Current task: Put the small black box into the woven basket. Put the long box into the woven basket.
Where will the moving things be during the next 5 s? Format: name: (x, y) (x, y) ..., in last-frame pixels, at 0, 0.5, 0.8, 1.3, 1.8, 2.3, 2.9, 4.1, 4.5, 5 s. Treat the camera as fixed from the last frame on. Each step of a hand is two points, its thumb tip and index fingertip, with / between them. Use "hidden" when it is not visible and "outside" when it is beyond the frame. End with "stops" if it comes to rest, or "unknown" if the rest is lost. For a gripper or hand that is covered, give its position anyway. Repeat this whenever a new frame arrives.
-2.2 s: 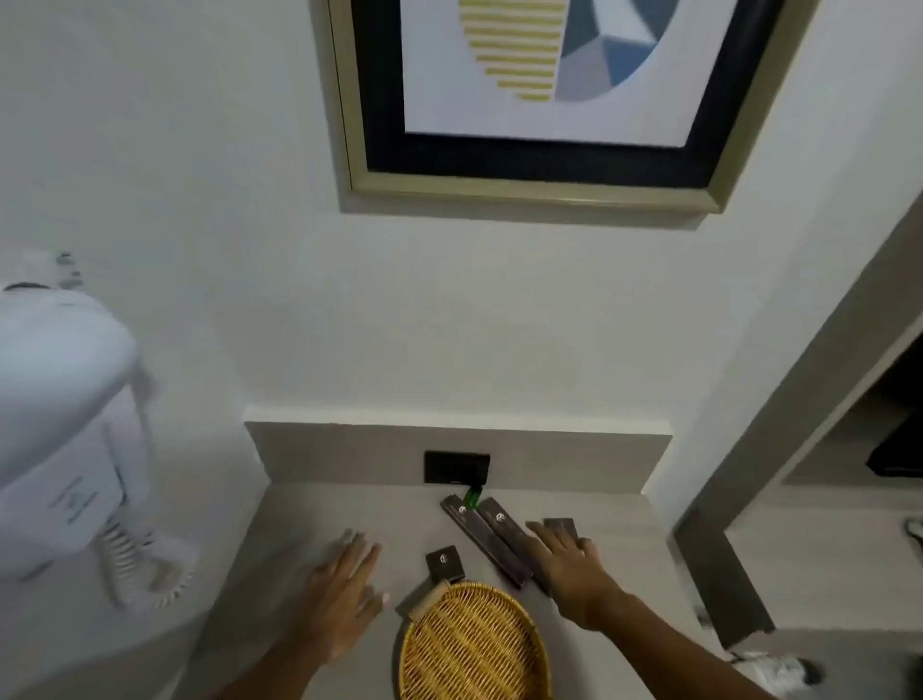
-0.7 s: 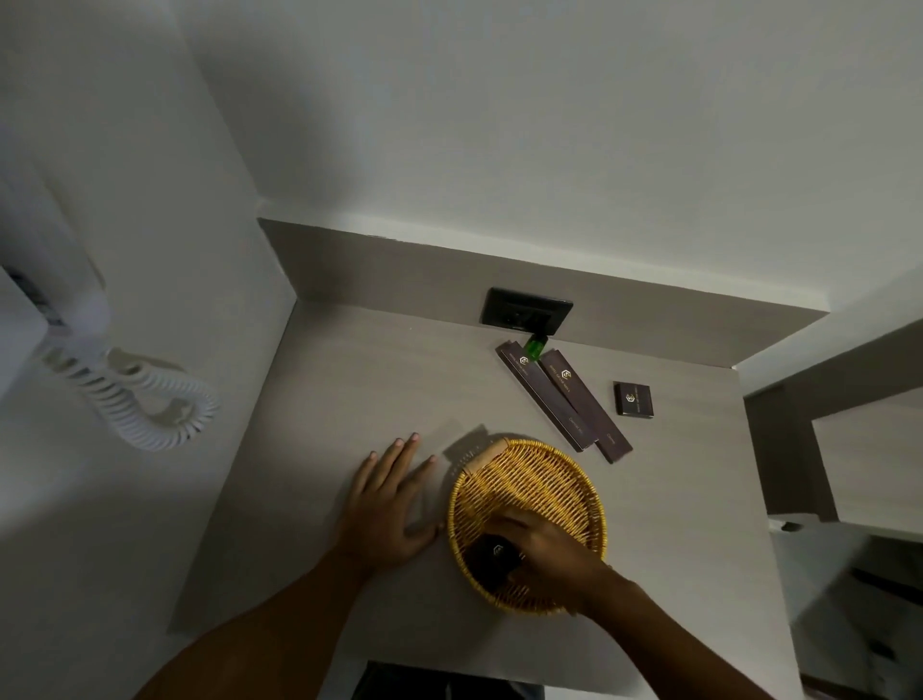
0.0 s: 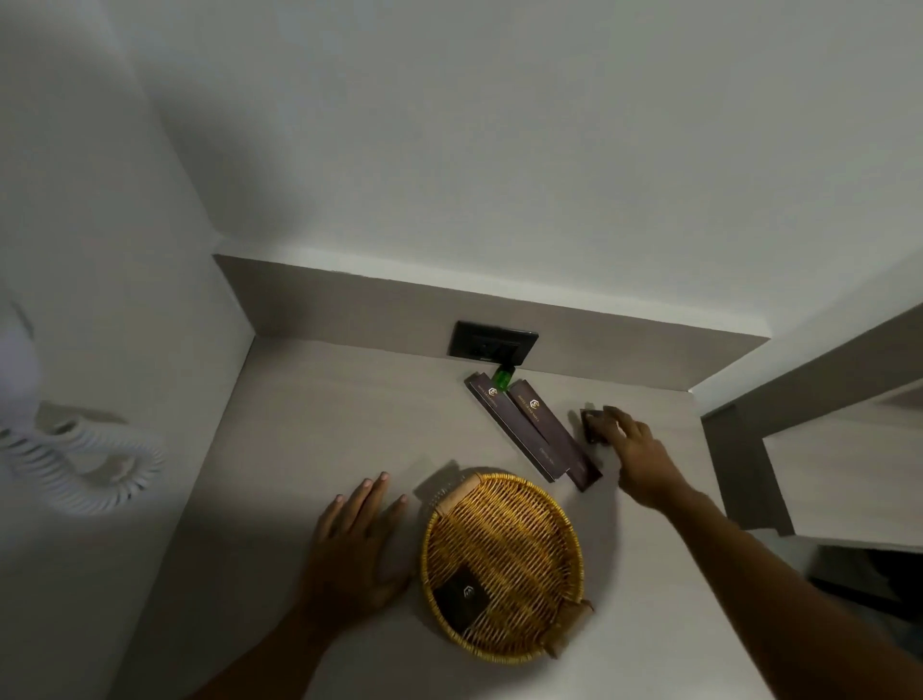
small black box: (596, 426) (610, 453) (592, 481) (496, 563) stops
long dark brown box: (554, 433) (554, 433) (554, 433) (554, 433) (552, 427) (588, 457) (607, 485) (518, 573) (533, 586) (525, 592)
right hand: (624, 470)/(598, 414) (615, 478)/(620, 442) (573, 514)/(589, 470) (500, 597)/(505, 530) (572, 478)/(582, 430) (597, 486)/(609, 445) (636, 506)/(616, 465) (540, 599)/(509, 547) (556, 617)/(518, 566) (532, 579)/(512, 541)

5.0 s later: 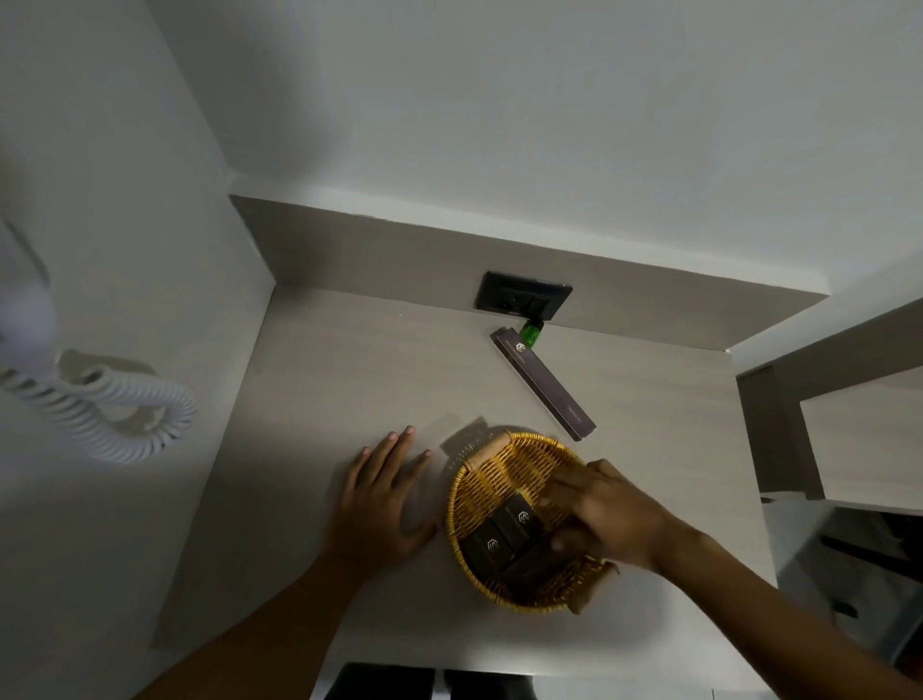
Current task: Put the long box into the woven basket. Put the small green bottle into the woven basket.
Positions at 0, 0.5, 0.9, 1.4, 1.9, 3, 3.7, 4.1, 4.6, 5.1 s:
long dark brown box: (542, 382) (543, 395) (573, 354) (507, 469) (510, 464) (511, 464) (507, 469) (513, 479) stops
small green bottle: (531, 333) (531, 333) (531, 333) (531, 333) (531, 333) (555, 485) (562, 494) stops
left hand: (440, 517)/(424, 450) (433, 523)/(424, 454) (437, 520)/(425, 452) (440, 518)/(425, 453) (439, 518)/(427, 455) (437, 522)/(425, 453) (441, 518)/(423, 451) (440, 518)/(424, 449) (438, 508)/(425, 452) (481, 460)/(465, 461)
right hand: (559, 536)/(539, 499) (554, 383)/(506, 362) (615, 344)/(588, 317) (550, 459)/(524, 428) (542, 424)/(532, 376) (542, 496)/(554, 489) (543, 406)/(557, 395) (558, 423)/(563, 416) (646, 452)/(659, 442) (594, 571)/(606, 569)

